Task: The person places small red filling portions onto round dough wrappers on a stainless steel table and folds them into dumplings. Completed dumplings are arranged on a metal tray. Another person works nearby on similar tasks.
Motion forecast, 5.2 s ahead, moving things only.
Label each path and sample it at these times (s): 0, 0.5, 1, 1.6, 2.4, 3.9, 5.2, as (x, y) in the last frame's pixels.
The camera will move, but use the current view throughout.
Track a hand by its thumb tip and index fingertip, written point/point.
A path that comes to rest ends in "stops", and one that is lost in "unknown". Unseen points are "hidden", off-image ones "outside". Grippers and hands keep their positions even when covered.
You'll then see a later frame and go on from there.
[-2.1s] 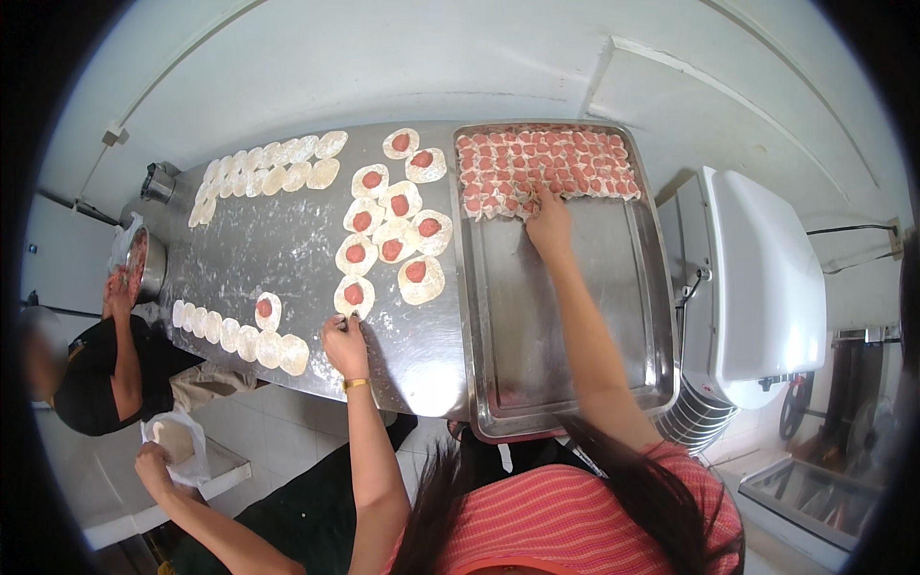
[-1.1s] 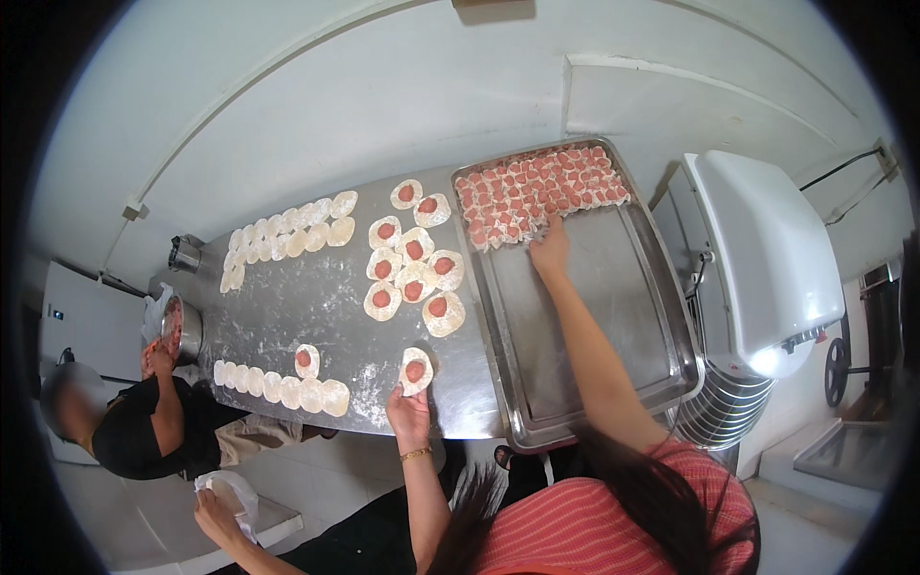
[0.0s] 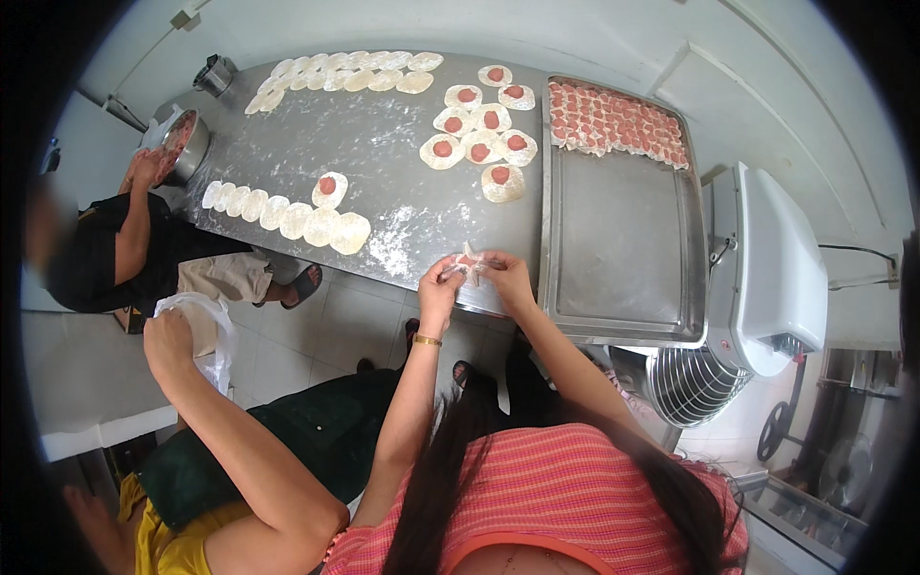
round dumpling wrapper with red filling: (469, 264) (473, 260) (469, 263) (477, 266) (475, 258) (613, 163) hidden
round dumpling wrapper with red filling: (502, 180) (502, 180) (502, 180) (502, 180) (502, 180) (492, 190) (473, 260)
left hand: (461, 272)/(455, 257) (468, 272)/(461, 259) (477, 274)/(464, 253) (483, 276)/(469, 267) (478, 266)/(466, 256) (470, 202)/(468, 197) (465, 268)/(464, 257)
right hand: (479, 269)/(477, 257) (495, 267)/(493, 247) (489, 258)/(482, 244) (492, 265)/(482, 255) (490, 258)/(479, 248) (614, 165)/(630, 148) (488, 264)/(486, 251)

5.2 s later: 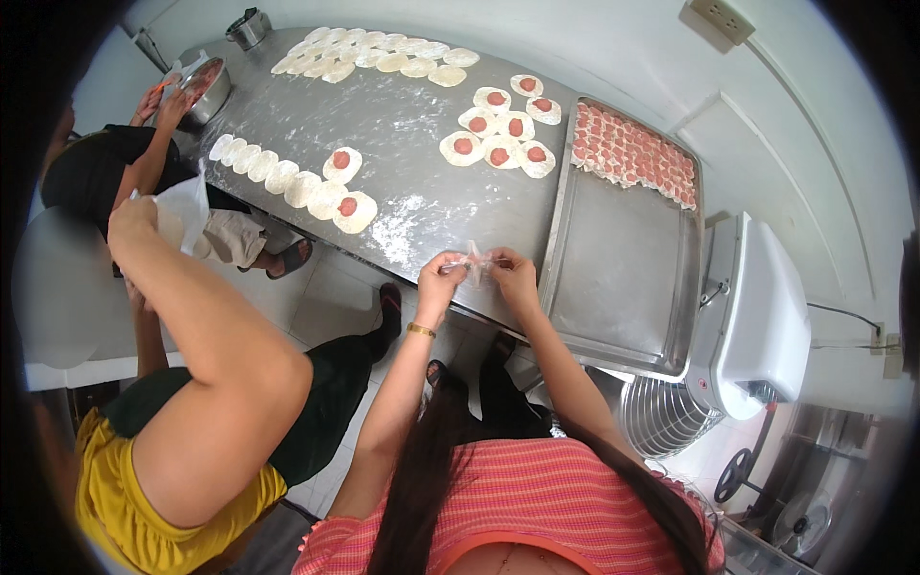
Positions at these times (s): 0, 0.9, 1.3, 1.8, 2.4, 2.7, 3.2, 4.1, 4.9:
round dumpling wrapper with red filling: (474, 262) (483, 265) (488, 267) (489, 266) (485, 264) (484, 263) (587, 221) (641, 189) hidden
round dumpling wrapper with red filling: (461, 147) (461, 147) (461, 147) (461, 147) (461, 147) (461, 147) (461, 147) (484, 189) (470, 265)
left hand: (465, 268)/(465, 257) (478, 277)/(470, 270) (486, 278)/(478, 264) (489, 279)/(476, 267) (482, 274)/(477, 260) (478, 277)/(474, 260) (443, 194)/(432, 188) (452, 199)/(457, 194) (445, 274)/(453, 262)
right hand: (487, 268)/(487, 255) (498, 268)/(491, 252) (500, 267)/(494, 257) (498, 269)/(491, 262) (495, 265)/(489, 257) (492, 265)/(484, 254) (574, 227)/(575, 210) (631, 197)/(648, 182) (485, 270)/(482, 266)

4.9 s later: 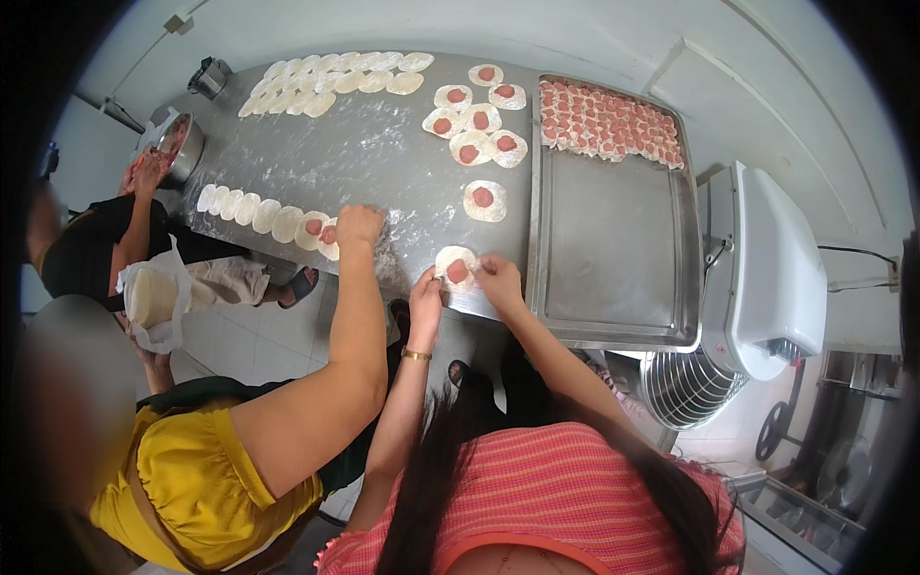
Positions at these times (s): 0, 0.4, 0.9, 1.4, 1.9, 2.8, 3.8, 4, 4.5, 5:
round dumpling wrapper with red filling: (457, 269) (461, 275) (457, 274) (464, 280) (470, 281) (484, 270) (632, 160) hidden hidden hidden
round dumpling wrapper with red filling: (331, 237) (331, 237) (331, 237) (331, 237) (331, 237) (331, 237) (423, 215) (435, 214) (457, 249) (449, 266)
left hand: (437, 281)/(443, 267) (450, 283)/(448, 267) (452, 286)/(447, 278) (468, 290)/(456, 276) (473, 291)/(464, 278) (440, 273)/(438, 264) (398, 227)/(404, 219) (407, 230)/(417, 217) (441, 257)/(445, 244) (446, 279)/(432, 262)
right hand: (476, 269)/(473, 265) (472, 280)/(471, 269) (479, 282)/(479, 264) (474, 274)/(464, 259) (481, 278)/(473, 269) (481, 279)/(475, 264) (624, 165)/(640, 152) (618, 169)/(634, 155) (475, 241)/(471, 238) (474, 252)/(477, 250)

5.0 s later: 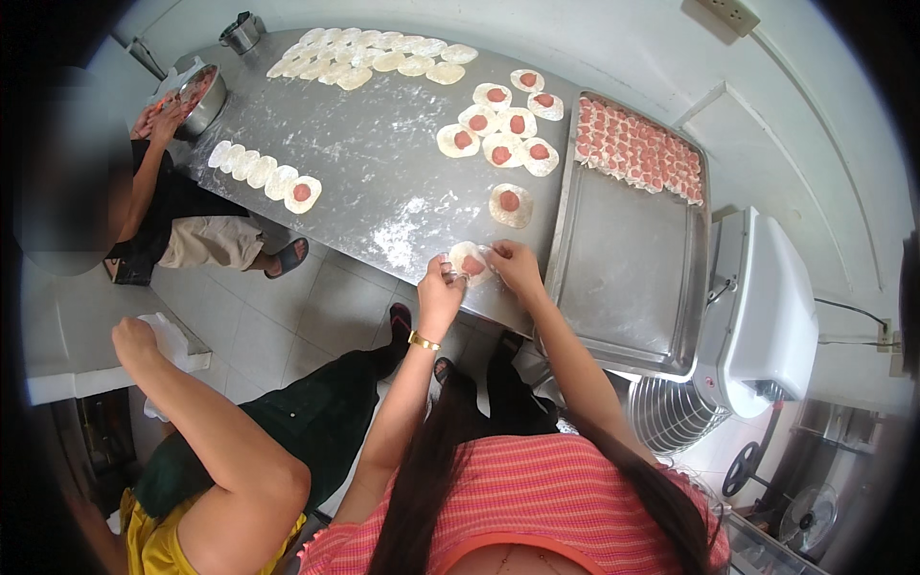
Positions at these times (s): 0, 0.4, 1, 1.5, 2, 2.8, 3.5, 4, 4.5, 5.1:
round dumpling wrapper with red filling: (469, 264) (477, 261) (478, 255) (485, 264) (486, 273) (484, 267) (493, 262) (670, 209) (660, 196) hidden
round dumpling wrapper with red filling: (510, 203) (510, 203) (510, 203) (510, 203) (510, 203) (510, 203) (510, 203) (510, 203) (511, 203) (483, 229)
left hand: (457, 276)/(445, 257) (455, 277)/(458, 260) (470, 263)/(465, 254) (478, 274)/(470, 261) (487, 285)/(480, 269) (484, 278)/(477, 264) (461, 259)/(459, 247) (480, 220)/(468, 208) (476, 218)/(468, 215) (456, 229)/(463, 220)
right hand: (489, 253)/(491, 252) (494, 259)/(489, 251) (492, 266)/(491, 253) (502, 271)/(497, 251) (501, 273)/(492, 262) (500, 271)/(489, 258) (491, 267)/(487, 254) (664, 208)/(680, 202) (652, 196)/(673, 187) (497, 229)/(494, 222)

